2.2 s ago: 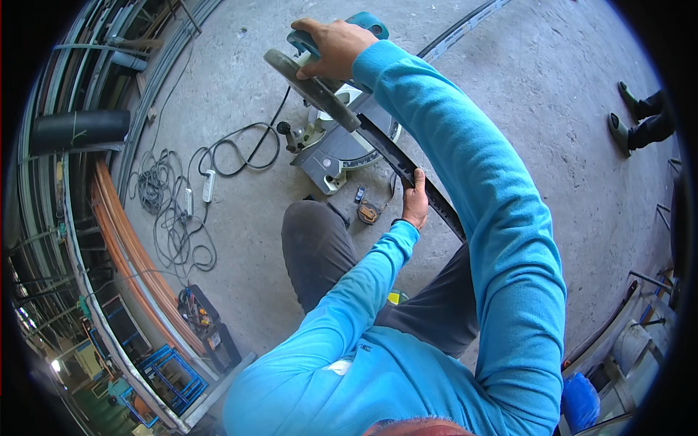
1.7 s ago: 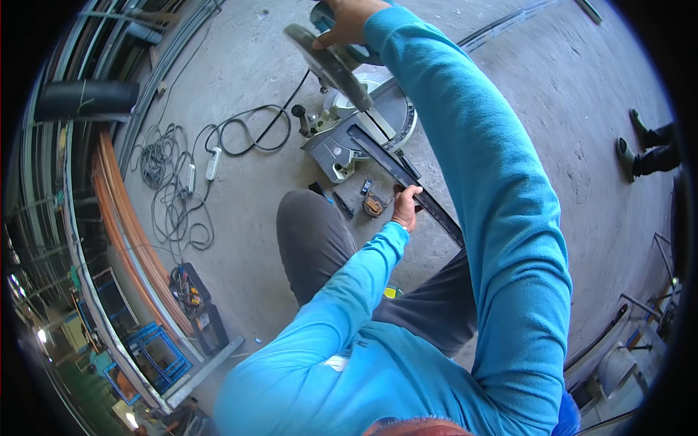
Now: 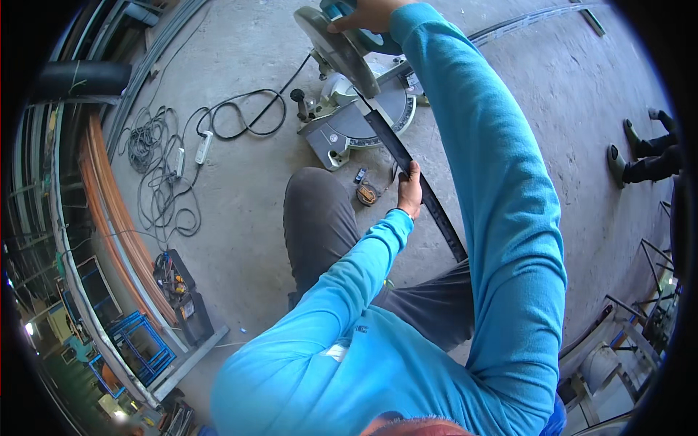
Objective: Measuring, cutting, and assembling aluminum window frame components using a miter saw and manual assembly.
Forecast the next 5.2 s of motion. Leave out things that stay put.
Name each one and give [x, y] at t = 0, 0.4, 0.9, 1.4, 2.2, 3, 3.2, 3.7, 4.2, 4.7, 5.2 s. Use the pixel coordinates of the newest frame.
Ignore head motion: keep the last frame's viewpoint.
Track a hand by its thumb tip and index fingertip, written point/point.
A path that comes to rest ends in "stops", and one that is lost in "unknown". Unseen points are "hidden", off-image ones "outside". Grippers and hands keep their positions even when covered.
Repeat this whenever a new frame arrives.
miter saw with teal handle: [349, 50] [345, 52] [344, 53] [347, 58] [347, 61] [347, 62] stops
black aluminum profiles with printed film: [417, 181] [418, 175] [418, 166] [418, 164] [412, 161] stops
right hand: [334, 27]/outside [333, 29]/outside [331, 29]/outside [335, 33]/outside [333, 40]/outside [334, 42]/outside [334, 42]/outside [336, 44]/[343, 1] [339, 48]/[346, 5] stops

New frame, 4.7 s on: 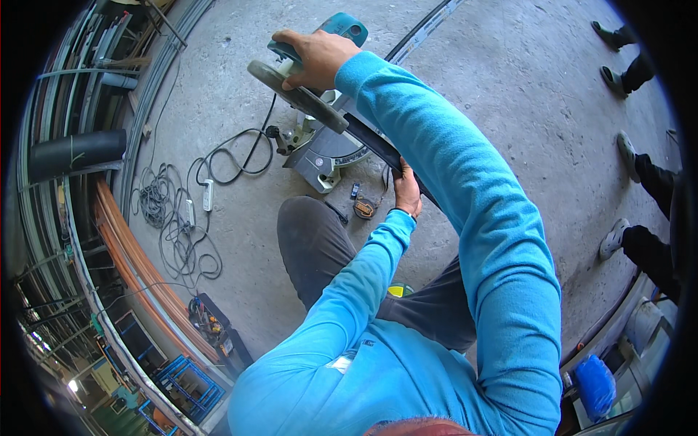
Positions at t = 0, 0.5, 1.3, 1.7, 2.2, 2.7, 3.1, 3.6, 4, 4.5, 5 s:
miter saw with teal handle: [310, 92] [309, 92] [311, 91] [303, 81] [304, 85] [292, 77] stops
black aluminum profiles with printed film: [400, 165] [399, 165] [398, 167] [397, 168] [209, 202] [188, 203] [223, 183] [172, 302] [138, 351] [253, 425] outside
small black and blue piece: [356, 191] [356, 191] [356, 191] [356, 191] [356, 191] [356, 191] [361, 197] [365, 222] [290, 359] [245, 435] outside
right hand: [285, 84]/[277, 38] [285, 84]/[278, 40] [288, 87]/[282, 42] [275, 69]/[267, 21] [285, 91]/[258, 58] [354, 174]/[356, 145] [364, 211]/[362, 196] [358, 235]/[367, 210] [262, 243]/[274, 231] [175, 300]/[174, 294] outside

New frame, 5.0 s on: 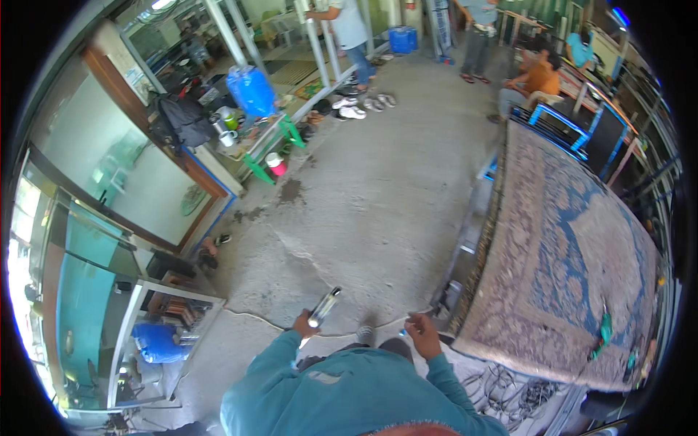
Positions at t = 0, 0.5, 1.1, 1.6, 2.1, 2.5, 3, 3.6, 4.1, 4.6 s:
black aluminum profiles with printed film: [320, 313] [338, 200] [371, 122] [460, 77] [558, 94] [606, 147] [623, 214] [618, 254] [630, 239] [630, 239]
clear plastic hardware tub with yellow label: hidden hidden hidden hidden hidden [665, 269] [665, 269] [662, 285] [664, 252] [660, 226]
left hand: [321, 331]/[310, 313] [343, 205]/[336, 195] [372, 127]/[368, 122] [458, 81]/[462, 79] [558, 91]/[562, 94] [603, 122]/[607, 132] [641, 192]/[644, 198] [657, 287]/[660, 290] [662, 251]/[663, 252] [659, 219]/[661, 220]
right hand: [408, 327]/[412, 315] [412, 69]/[415, 43] [432, 40]/[436, 33] [482, 68]/[488, 71] [544, 97]/[556, 105] [591, 134]/[594, 141] [618, 200]/[617, 207] [616, 227]/[615, 234] [643, 241]/[639, 250] [649, 231]/[647, 243]

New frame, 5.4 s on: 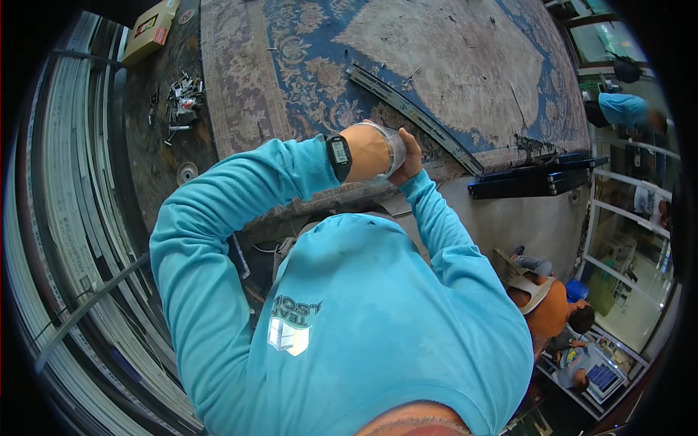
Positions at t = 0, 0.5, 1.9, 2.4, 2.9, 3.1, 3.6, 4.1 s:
clear plastic hardware tub with yellow label: [386, 149] [377, 159] [402, 159] [397, 163] [401, 169] [394, 164] [323, 161] [215, 191]
small metal corner bracket with screw: hidden hidden hidden hidden [328, 152] [328, 152] [285, 128] [166, 187]
small metal corner bracket with screw: hidden hidden hidden hidden [342, 102] [326, 132] [280, 122] [160, 185]
left hand: [364, 167]/[380, 160] [364, 166]/[391, 159] [382, 169]/[393, 166] [381, 168]/[385, 165] [328, 125]/[345, 114] [321, 153]/[327, 133] [299, 137]/[282, 126] [176, 169]/[162, 177]
right hand: [405, 128]/[369, 125] [391, 139]/[368, 140] [429, 143]/[396, 137] [417, 149]/[392, 150] [429, 157]/[394, 147] [423, 154]/[388, 149] [351, 134]/[324, 147] [239, 197]/[236, 173]

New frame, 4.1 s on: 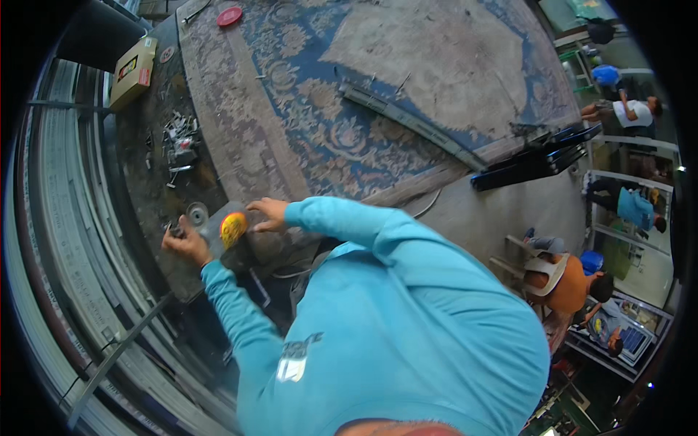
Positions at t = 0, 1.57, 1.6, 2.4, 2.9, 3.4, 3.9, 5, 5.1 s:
black aluminum profiles with printed film: [417, 124] [563, 293] [563, 296] [580, 333] [619, 252] [629, 227] [627, 234] [619, 288] [617, 294]
small metal corner bracket with screw: [177, 230] [548, 284] [548, 286] [571, 308] [605, 235] [616, 214] [619, 222] [617, 275] [616, 282]
small metal corner bracket with screw: [170, 229] [557, 280] [558, 283] [590, 294] [612, 221] [619, 204] [620, 214] [623, 275] [622, 282]
left hand: [184, 211]/[170, 220] [559, 285]/[550, 278] [560, 288]/[552, 282] [589, 297]/[590, 294] [608, 225]/[614, 222] [617, 205]/[622, 203] [619, 215]/[622, 215] [622, 276]/[622, 278] [620, 283]/[620, 285]
right hand: [252, 229]/[244, 205] [546, 286]/[548, 280] [547, 288]/[548, 283] [572, 307]/[574, 313] [606, 238]/[607, 238] [618, 215]/[618, 215] [621, 223]/[620, 225] [619, 273]/[616, 277] [617, 280]/[615, 283]

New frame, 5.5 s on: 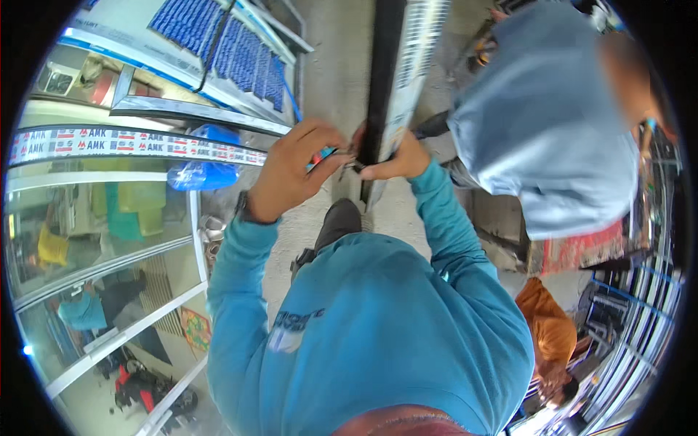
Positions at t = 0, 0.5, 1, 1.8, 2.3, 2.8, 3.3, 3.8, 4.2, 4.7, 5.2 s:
black aluminum profiles with printed film: [393, 98] outside outside outside outside outside outside outside outside outside outside
small metal corner bracket with screw: [356, 163] [342, 13] outside outside outside hidden hidden hidden hidden hidden hidden
small metal corner bracket with screw: [325, 156] outside outside outside outside outside outside outside outside outside outside
left hand: [338, 160]/[338, 149] outside outside outside outside outside outside outside outside outside outside
right hand: [362, 181]/[353, 145] [339, 18]/[338, 5] outside outside outside outside outside outside outside outside outside

